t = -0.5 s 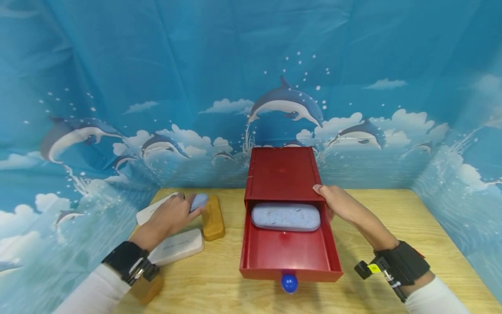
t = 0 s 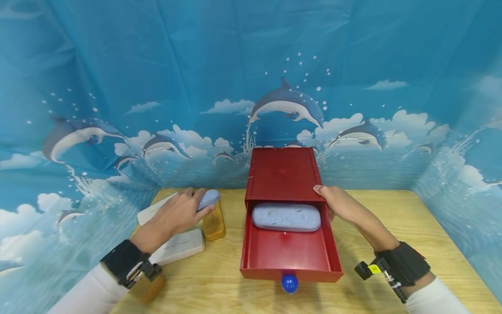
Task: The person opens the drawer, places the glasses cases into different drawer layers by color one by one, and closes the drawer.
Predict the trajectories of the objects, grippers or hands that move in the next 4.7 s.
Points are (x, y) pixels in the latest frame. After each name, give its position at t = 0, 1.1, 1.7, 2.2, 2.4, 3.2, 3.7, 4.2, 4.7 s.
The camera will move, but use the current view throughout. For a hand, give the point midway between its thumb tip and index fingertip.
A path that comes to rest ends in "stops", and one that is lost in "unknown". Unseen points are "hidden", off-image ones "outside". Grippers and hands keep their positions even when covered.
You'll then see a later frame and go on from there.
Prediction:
light blue glasses case: (205, 201) (227, 194) (265, 202) (285, 212) (294, 218) (304, 242) (305, 249) stops
left hand: (208, 199) (231, 192) (269, 203) (289, 213) (297, 216) (313, 238) (310, 248) (307, 252) (302, 257)

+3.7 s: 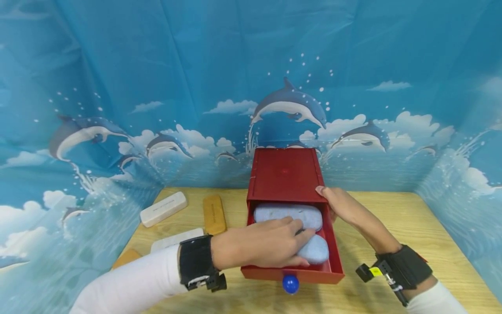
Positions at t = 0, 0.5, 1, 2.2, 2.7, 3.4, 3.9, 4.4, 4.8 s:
light blue glasses case: (306, 249) (305, 250) (305, 252) (286, 249) stops
red drawer with blue knob: (293, 269) (293, 269) (293, 269) (293, 269) (293, 269) (293, 269) (293, 269) (287, 252) (288, 253)
left hand: (311, 249) (308, 253) (303, 258) (300, 249) (288, 280) (285, 304) (286, 304) (295, 290) (294, 293)

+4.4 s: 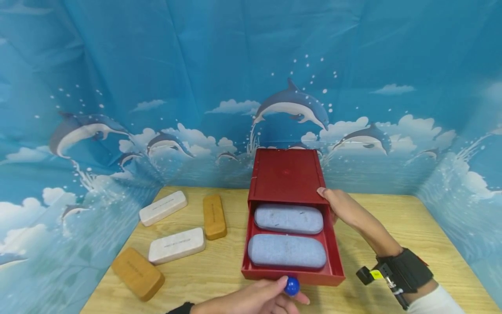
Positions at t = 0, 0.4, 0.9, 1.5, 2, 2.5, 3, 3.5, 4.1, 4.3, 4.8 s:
red drawer with blue knob: (291, 254) (292, 254) (293, 251) (289, 241) (291, 233) (291, 227) (289, 220) (288, 216) stops
left hand: (296, 291) (295, 295) (293, 291) (287, 272) (290, 255) (290, 244) (287, 232) (287, 224) (288, 221) (288, 222) (275, 233)

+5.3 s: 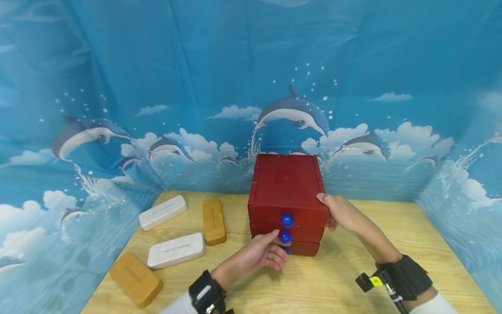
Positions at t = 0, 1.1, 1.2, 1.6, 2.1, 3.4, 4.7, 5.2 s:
red drawer with blue knob: (288, 234) (288, 237) (288, 238) (287, 242) (288, 247) (288, 259) (287, 264) (287, 264)
left hand: (283, 240) (290, 244) (290, 246) (289, 255) (289, 266) (290, 293) outside outside

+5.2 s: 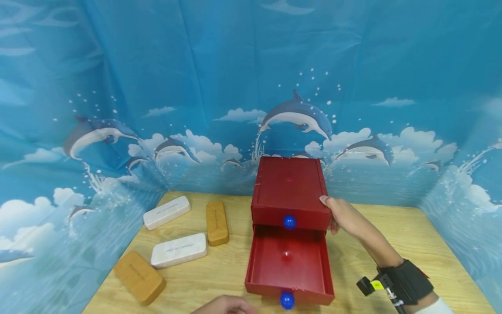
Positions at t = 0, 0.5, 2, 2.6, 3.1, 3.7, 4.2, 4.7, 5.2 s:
mustard yellow glasses case: (217, 223) (217, 223) (217, 223) (220, 220) (224, 216) (229, 212) (226, 212) (222, 219) (233, 227)
left hand: outside (222, 282) (220, 210) (224, 215) (227, 215) (233, 208) (228, 211) (225, 220) (238, 234)

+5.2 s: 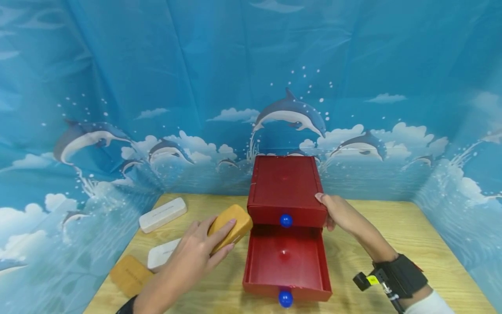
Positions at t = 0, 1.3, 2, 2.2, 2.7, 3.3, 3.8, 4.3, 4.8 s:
mustard yellow glasses case: (227, 229) (287, 247) (294, 246) (292, 245) (291, 242) stops
left hand: (233, 234) (292, 258) (302, 254) (301, 251) (298, 245) (302, 241) (299, 239) (299, 246) (285, 250)

